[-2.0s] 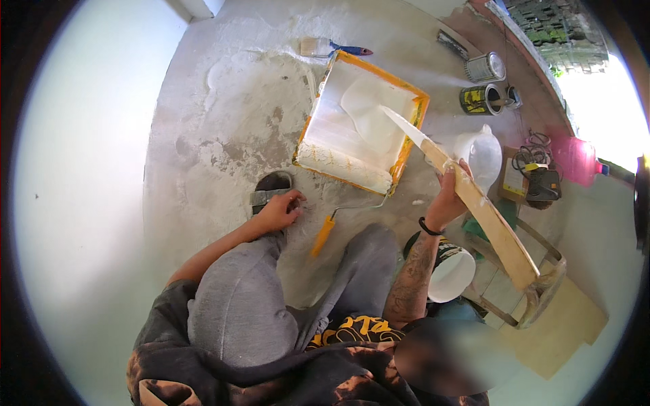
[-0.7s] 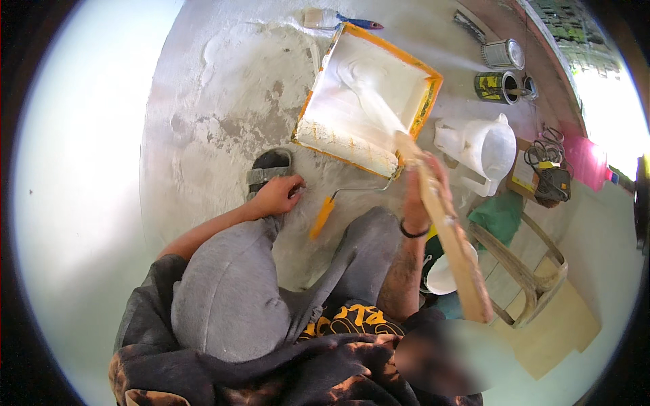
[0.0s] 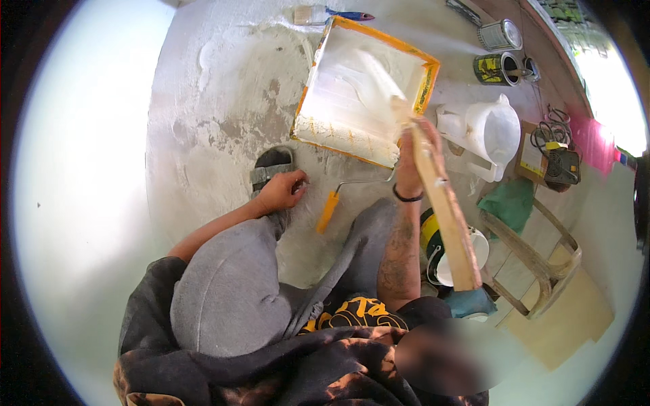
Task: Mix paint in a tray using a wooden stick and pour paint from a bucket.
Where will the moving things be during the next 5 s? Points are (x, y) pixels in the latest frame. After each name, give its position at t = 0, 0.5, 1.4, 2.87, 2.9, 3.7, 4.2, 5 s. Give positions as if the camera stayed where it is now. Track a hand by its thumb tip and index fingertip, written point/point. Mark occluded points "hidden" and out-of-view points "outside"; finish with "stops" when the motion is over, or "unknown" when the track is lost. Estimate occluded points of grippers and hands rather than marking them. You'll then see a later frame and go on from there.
wooden stirring stick: (425, 154) (428, 165) (442, 163) (438, 175) (433, 164) (445, 184) (427, 185) (409, 185)
right hand: (405, 136)/(422, 124) (414, 145)/(429, 140) (425, 151)/(440, 142) (417, 169)/(433, 156) (413, 158)/(429, 146) (432, 182)/(446, 172) (415, 182)/(433, 170) (407, 192)/(421, 181)

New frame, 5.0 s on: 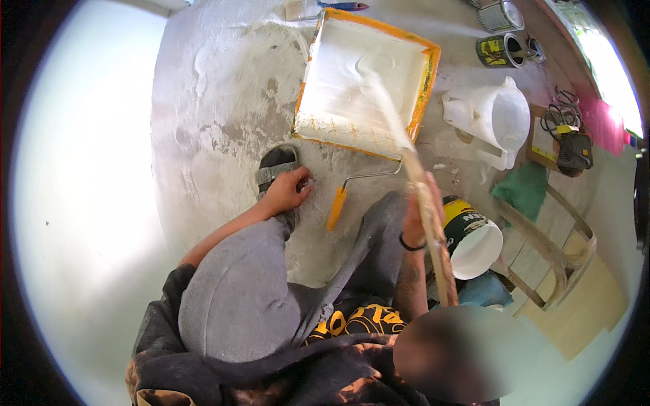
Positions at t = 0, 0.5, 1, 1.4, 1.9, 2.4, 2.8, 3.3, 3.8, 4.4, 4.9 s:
wooden stirring stick: (418, 178) (451, 174) (415, 170) (417, 173) (458, 175) (402, 160) (402, 147) (446, 169) (451, 174) (436, 167) (449, 172)
left hand: (310, 188)/(309, 178) (311, 187)/(309, 177) (309, 189)/(307, 179) (311, 188)/(309, 178) (311, 188)/(310, 178) (309, 189)/(307, 180) (313, 188)/(310, 178) (281, 94)/(281, 96) (313, 82)/(311, 86) (308, 95)/(307, 97) (308, 95)/(304, 97)
right hand: (416, 185)/(431, 173) (432, 166)/(445, 157) (412, 165)/(424, 149) (411, 162)/(425, 148) (448, 175)/(463, 162) (395, 152)/(411, 139) (390, 138)/(406, 125) (434, 169)/(450, 154) (441, 179)/(455, 166) (419, 164)/(432, 147) (436, 156)/(449, 140)

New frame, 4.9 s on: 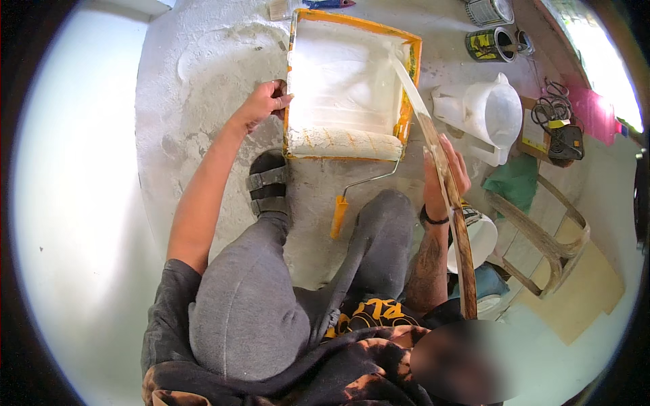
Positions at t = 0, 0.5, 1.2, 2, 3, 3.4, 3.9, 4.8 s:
wooden stirring stick: (443, 171) (421, 186) (434, 177) (433, 185) (401, 162) (394, 161) (398, 175) (444, 167)
left hand: (294, 96)/(291, 98) (292, 96)/(287, 99) (288, 125)/(282, 122) (304, 176)/(287, 173) stops
right hand: (429, 155)/(442, 138) (413, 189)/(434, 175) (420, 164)/(436, 155) (419, 180)/(436, 167) (385, 155)/(401, 139) (385, 153)/(397, 136) (385, 164)/(398, 148) (416, 163)/(431, 150)

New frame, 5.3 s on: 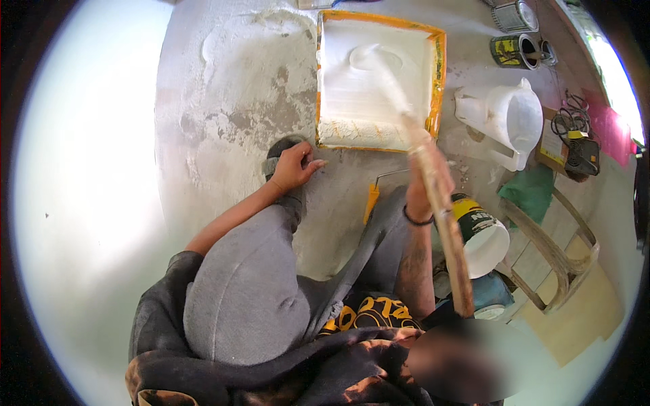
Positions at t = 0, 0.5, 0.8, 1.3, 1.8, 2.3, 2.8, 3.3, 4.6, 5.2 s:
wooden stirring stick: (428, 167) (431, 182) (426, 163) (439, 176) (468, 167) (458, 156) (463, 153) (485, 193) (448, 213) (462, 191)
right hand: (422, 161)/(433, 148) (433, 179)/(444, 167) (422, 156)/(434, 140) (424, 161)/(437, 147) (451, 159)/(463, 148) (442, 154)/(453, 145) (450, 130)/(465, 118) (470, 177)/(484, 163) (465, 256)/(464, 217) (484, 229)/(474, 195)

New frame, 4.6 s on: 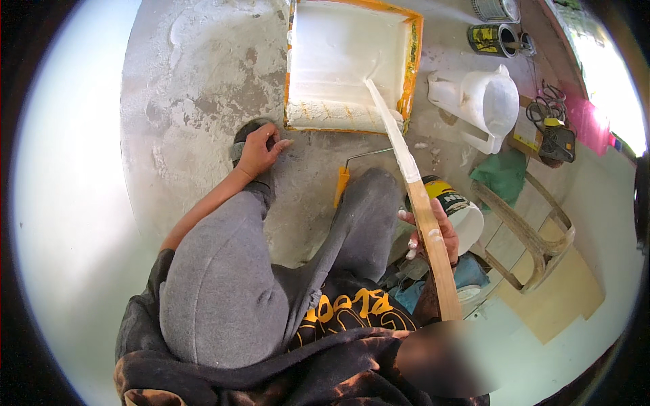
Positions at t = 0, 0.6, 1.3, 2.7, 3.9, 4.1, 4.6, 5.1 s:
wooden stirring stick: (416, 193) (425, 170) (414, 159) (367, 138) (453, 123) (462, 137) (467, 173) (453, 278)
right hand: (436, 234)/(433, 197) (454, 207)/(442, 175) (413, 202)/(424, 169) (387, 183)/(394, 149) (457, 182)/(471, 148) (475, 177)/(481, 149) (477, 232)/(490, 208) (440, 328)/(455, 314)

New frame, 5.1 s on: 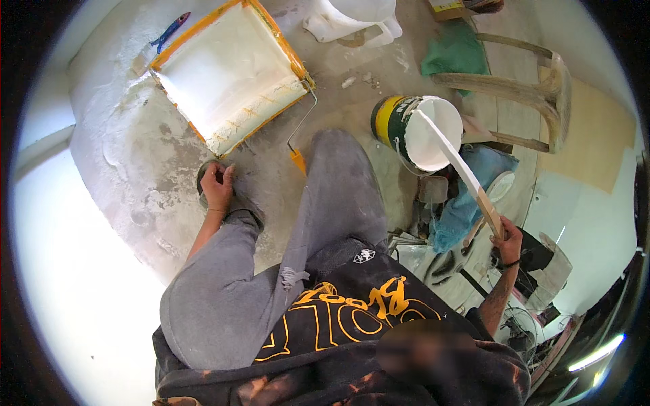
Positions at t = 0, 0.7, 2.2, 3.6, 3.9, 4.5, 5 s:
wooden stirring stick: (469, 181) (469, 171) (420, 181) stops
paint roller with orange handle: (259, 116) (259, 116) (250, 101) (230, 70) (252, 92) (258, 102) (253, 99)
right hand: (490, 237)/(497, 214) (496, 217)/(495, 196) (273, 141)/(276, 116) (272, 112)/(269, 103) (298, 139)/(292, 128) (304, 148)/(297, 134) (292, 142)/(288, 123)

